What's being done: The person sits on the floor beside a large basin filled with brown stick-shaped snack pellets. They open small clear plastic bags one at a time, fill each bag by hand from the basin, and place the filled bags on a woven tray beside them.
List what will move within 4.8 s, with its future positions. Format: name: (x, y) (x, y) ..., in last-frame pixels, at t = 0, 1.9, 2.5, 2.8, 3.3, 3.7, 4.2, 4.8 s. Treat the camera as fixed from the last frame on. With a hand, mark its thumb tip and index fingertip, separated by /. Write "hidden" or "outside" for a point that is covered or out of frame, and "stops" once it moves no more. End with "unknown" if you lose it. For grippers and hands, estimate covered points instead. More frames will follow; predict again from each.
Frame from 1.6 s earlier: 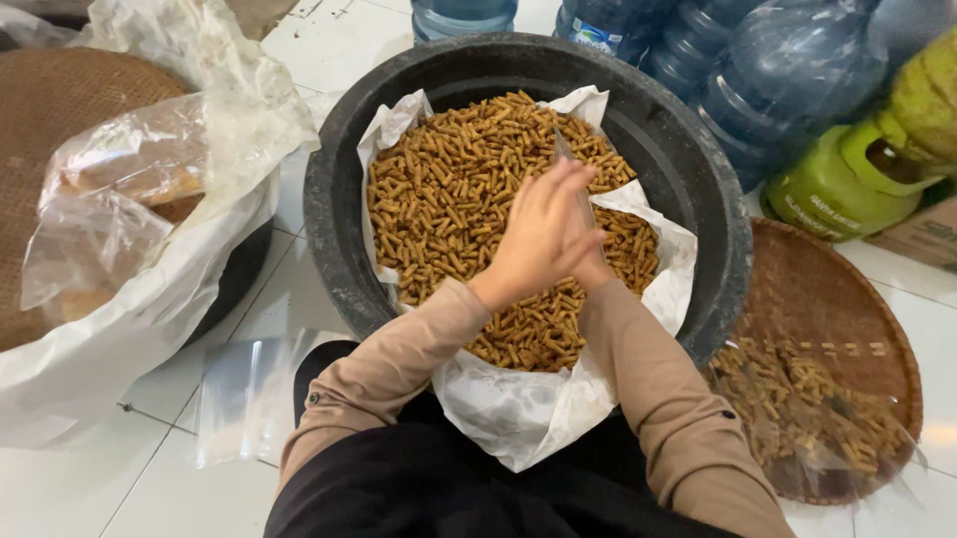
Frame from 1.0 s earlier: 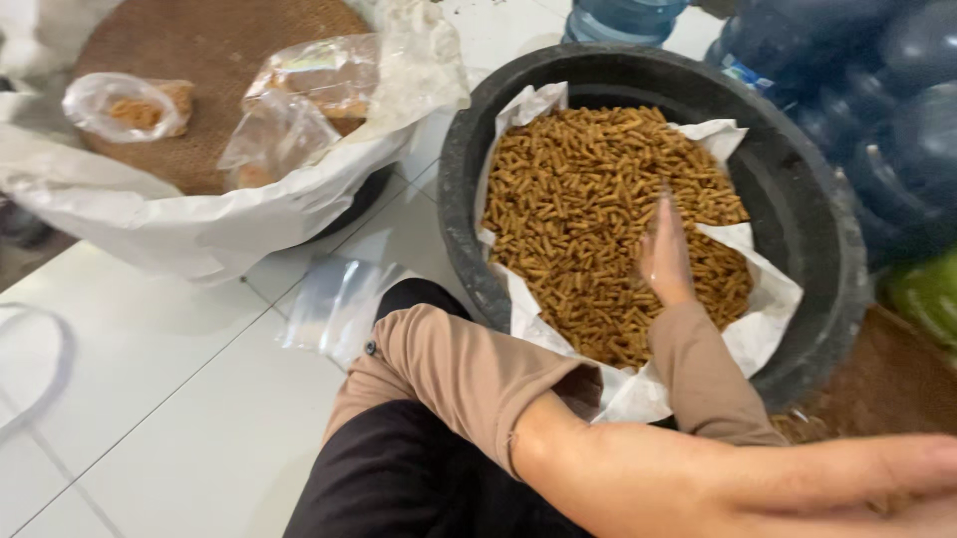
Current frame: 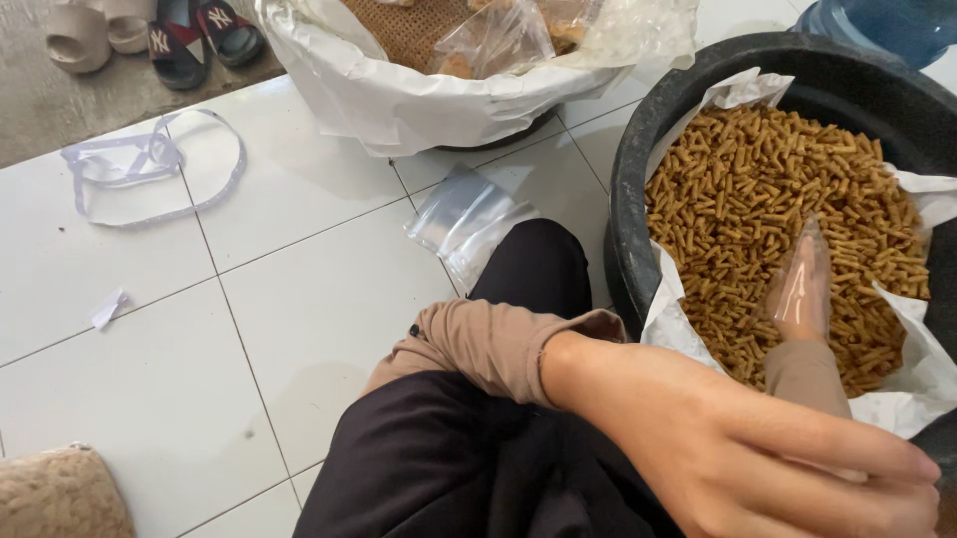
small clear plastic bag: (800, 281) (826, 306) (842, 272) (836, 228) (839, 217) (813, 193) (796, 183) (812, 191)
handful of brown snack sticks: hidden hidden hidden hidden hidden hidden (733, 308) (919, 169)
left hand: (805, 469)/(868, 477) (746, 377)/(767, 388) (913, 220)/(886, 242) (876, 202)/(864, 168) (786, 143)/(801, 158) (744, 147)/(746, 168) (712, 165)/(735, 174) (725, 170)/(757, 185)
right hand: (809, 230)/(810, 218) (871, 221)/(850, 218) (874, 240)/(870, 221) (808, 258)/(837, 220) (645, 206)/(675, 166) (638, 227)/(649, 199) (722, 301)/(722, 292) (932, 155)/(942, 155)

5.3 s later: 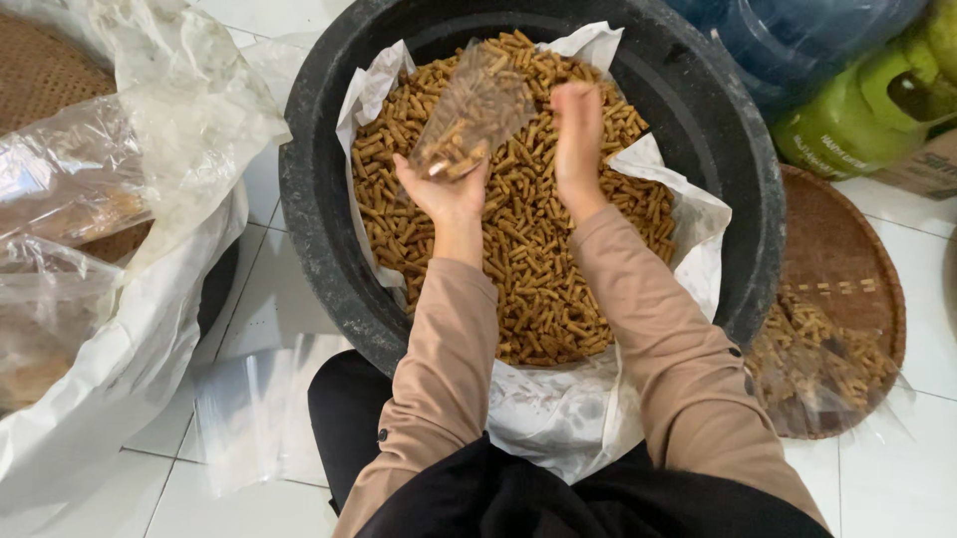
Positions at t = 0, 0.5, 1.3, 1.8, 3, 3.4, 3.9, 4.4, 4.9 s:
small clear plastic bag: (473, 115) (475, 111) (512, 123) (507, 118) (903, 279) (794, 328) hidden hidden hidden
left hand: (396, 160)/(430, 127) (395, 153)/(430, 127) (422, 152)/(458, 128) (425, 155)/(458, 128) (529, 255)/(505, 220) (539, 242)/(526, 206) (386, 478)/(481, 489) (273, 364)/(228, 370) (195, 417)/(194, 419)
right hand: (568, 87)/(559, 97) (520, 329)/(492, 293) (571, 40)/(583, 32) (626, 32)/(581, 69) (861, 303)/(895, 266) (757, 320)/(786, 288) (762, 276)/(773, 241) (543, 239)/(534, 208) (555, 236)/(551, 209)

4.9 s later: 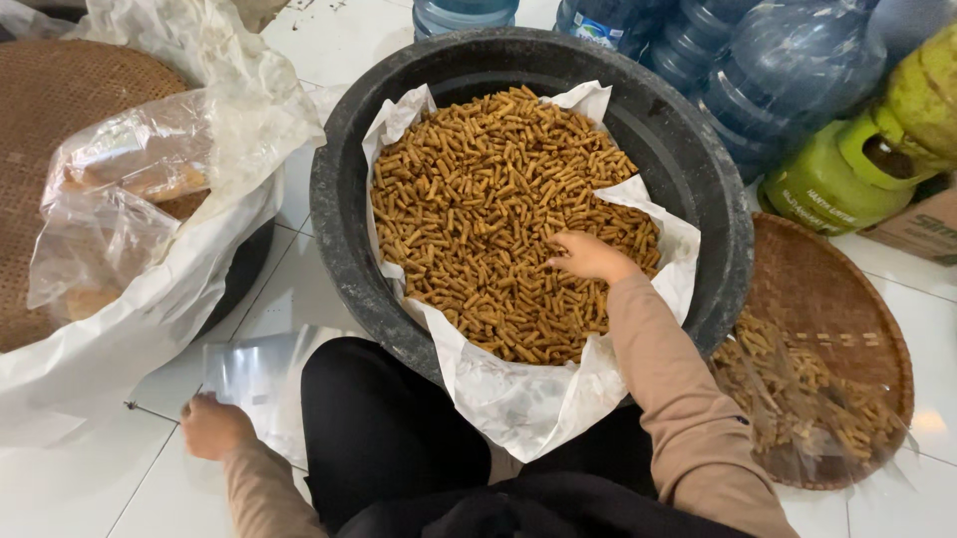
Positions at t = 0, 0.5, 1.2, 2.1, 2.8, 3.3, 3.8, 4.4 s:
small clear plastic bag: (257, 389) (494, 176) (541, 207) (545, 206) (525, 199) (549, 194) (483, 188) (480, 159)
left hand: (206, 391)/(204, 393) (457, 132)/(483, 147) (528, 176)/(521, 176) (558, 224)/(534, 186) (565, 269)/(554, 216) (542, 187)/(578, 196) (472, 148)/(434, 138) (419, 158)/(448, 152)
right hand: (550, 263)/(549, 240) (549, 254)/(549, 231) (578, 193)/(581, 174) (559, 210)/(556, 201) (529, 235)/(531, 198) (564, 182)/(561, 160) (513, 246)/(511, 233) (508, 367)/(507, 334)

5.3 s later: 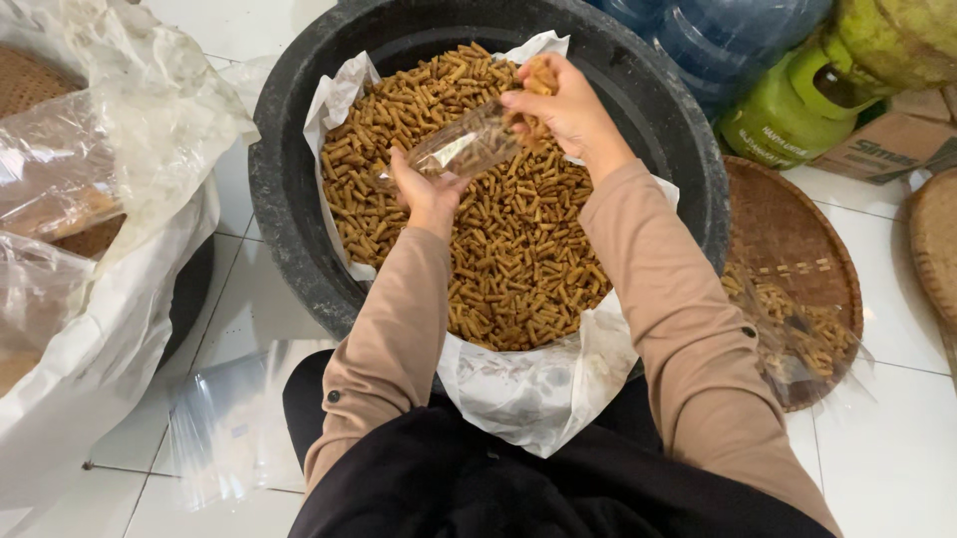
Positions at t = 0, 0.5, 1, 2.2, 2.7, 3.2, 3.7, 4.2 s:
small clear plastic bag: (456, 149) (435, 115) (438, 112) (475, 134) (474, 129) (463, 99) (500, 84) (464, 151)
left hand: (391, 150)/(421, 146) (366, 146)/(406, 126) (364, 149)/(399, 130) (406, 154)/(433, 141) (399, 133)/(412, 147) (363, 94)/(427, 62) (408, 86)/(468, 63) (381, 128)/(424, 115)
right hand: (509, 99)/(523, 79) (519, 67)/(523, 79) (473, 326)/(465, 298) (519, 31)/(526, 16) unknown

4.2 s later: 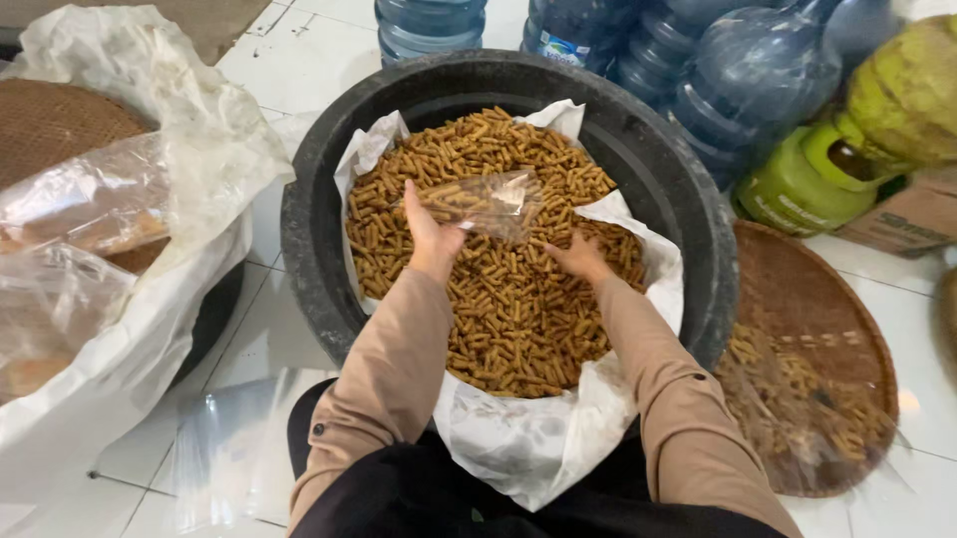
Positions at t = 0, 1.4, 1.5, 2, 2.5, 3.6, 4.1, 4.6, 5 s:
small clear plastic bag: (481, 205) (492, 218) (497, 220) (526, 224) (504, 197) (484, 205) (524, 228) (698, 262) (748, 349)
handful of brown snack sticks: hidden (586, 216) (584, 209) (571, 198) hidden hidden hidden hidden hidden
left hand: (406, 180)/(447, 172) (421, 219)/(453, 211) (424, 218)/(466, 212) (444, 241)/(474, 238) (435, 230)/(470, 211) (428, 215)/(453, 204) (469, 235)/(492, 224) (553, 315)/(549, 296) (536, 253)/(534, 222)
right hand: (536, 253)/(568, 225) (582, 200)/(583, 189) (583, 196)/(585, 184) (589, 184)/(582, 178) (614, 176)/(598, 177) (527, 294)/(522, 290) (569, 218)/(568, 208) (698, 326)/(735, 278) (741, 344)/(768, 327)

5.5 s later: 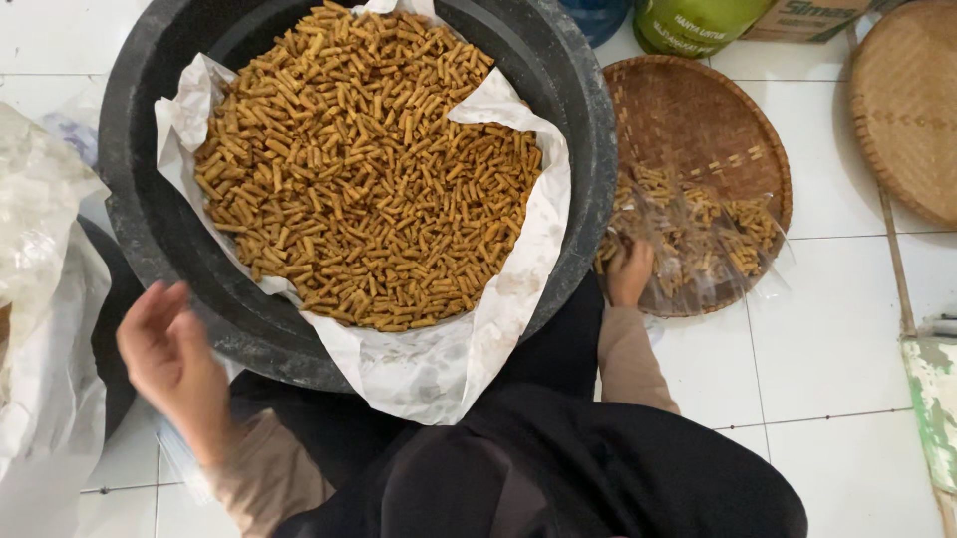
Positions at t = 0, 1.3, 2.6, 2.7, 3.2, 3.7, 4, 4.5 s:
small clear plastic bag: hidden hidden (397, 141) (377, 143) (372, 157) (329, 146) (344, 149) (396, 139)
left hand: (183, 316)/(159, 299) (207, 464)/(196, 467) (376, 134)/(369, 140) (374, 145)/(361, 155) (393, 166)/(362, 176) (395, 202)/(383, 168) (428, 223)/(409, 182) (382, 126)/(370, 118)
right hand: (622, 243)/(624, 233) (760, 362)/(751, 361) (429, 103)/(444, 72) (416, 126)/(423, 97) (396, 165)/(386, 141) (403, 192)/(391, 181) (395, 208)/(377, 183) (396, 138)/(383, 121)

